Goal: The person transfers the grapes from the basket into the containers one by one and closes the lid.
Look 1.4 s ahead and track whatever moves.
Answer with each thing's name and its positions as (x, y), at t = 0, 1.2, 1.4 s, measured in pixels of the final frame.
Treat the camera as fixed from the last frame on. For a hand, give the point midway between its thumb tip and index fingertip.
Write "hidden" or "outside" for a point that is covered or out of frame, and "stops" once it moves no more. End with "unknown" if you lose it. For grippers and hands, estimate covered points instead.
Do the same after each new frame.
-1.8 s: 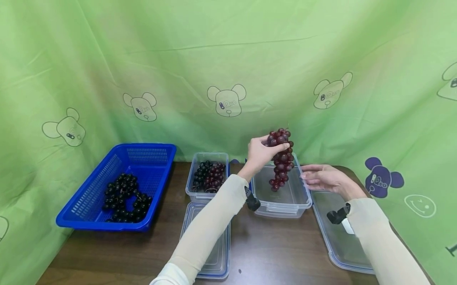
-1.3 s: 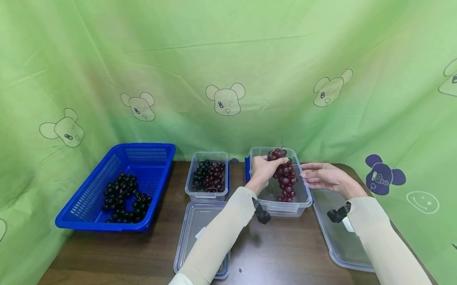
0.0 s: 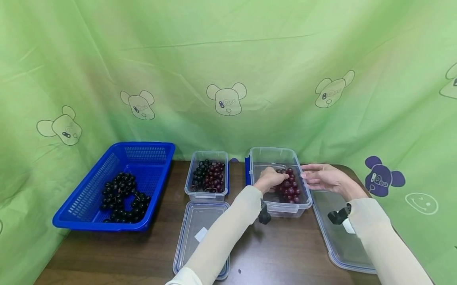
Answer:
left hand: (297, 178) (292, 158) (292, 151)

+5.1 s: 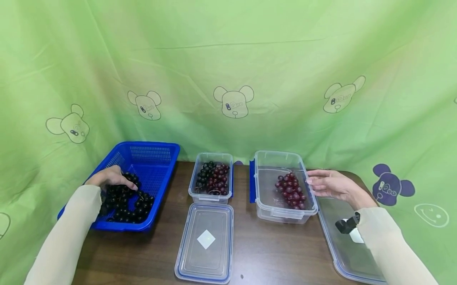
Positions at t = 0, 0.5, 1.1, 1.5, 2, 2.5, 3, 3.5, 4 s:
black grape bunch: (121, 192) (120, 193) (121, 192) (121, 193) (127, 174) (127, 158) (127, 152) (131, 152) (145, 145)
left hand: (141, 185) (142, 182) (140, 183) (140, 184) (140, 164) (137, 148) (132, 141) (138, 142) (156, 136)

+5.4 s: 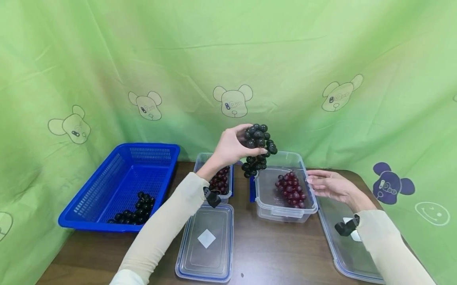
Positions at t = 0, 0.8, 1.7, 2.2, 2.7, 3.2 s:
black grape bunch: (257, 148) (272, 171) (278, 188) (276, 189) stops
left hand: (274, 139) (286, 160) (295, 187) (292, 187) (283, 153) (253, 132)

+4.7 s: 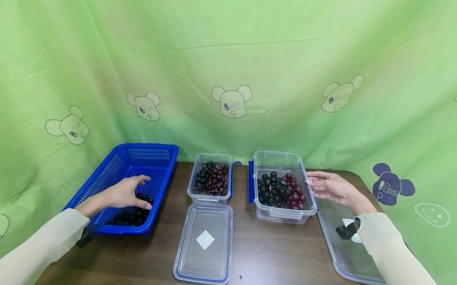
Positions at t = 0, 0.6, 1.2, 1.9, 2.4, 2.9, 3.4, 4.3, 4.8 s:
black grape bunch: (136, 215) (137, 211) (137, 210) (137, 204) (138, 202) (136, 185) (135, 169) (133, 156) (146, 145)
left hand: (164, 193) (157, 206) (154, 209) (152, 206) (152, 204) (154, 184) (146, 164) (148, 156) (162, 145)

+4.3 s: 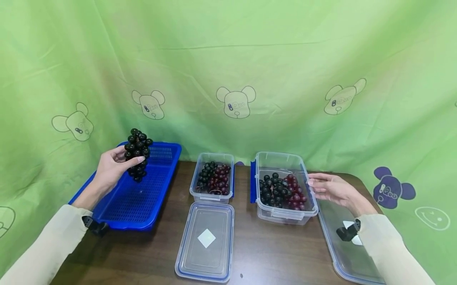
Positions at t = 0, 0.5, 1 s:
black grape bunch: (138, 154) (151, 143) (195, 127)
left hand: (153, 154) (166, 143) (211, 128)

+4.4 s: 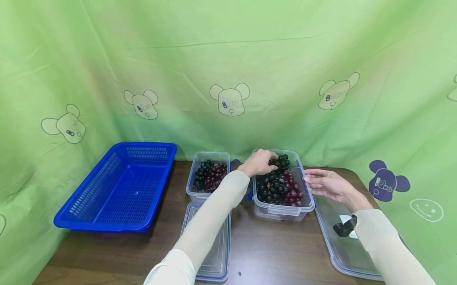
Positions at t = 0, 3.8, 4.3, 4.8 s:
large clear plastic lid: (349, 227) (365, 223) (360, 204) (329, 184)
left hand: (290, 162) (351, 227) (342, 204) (309, 180)

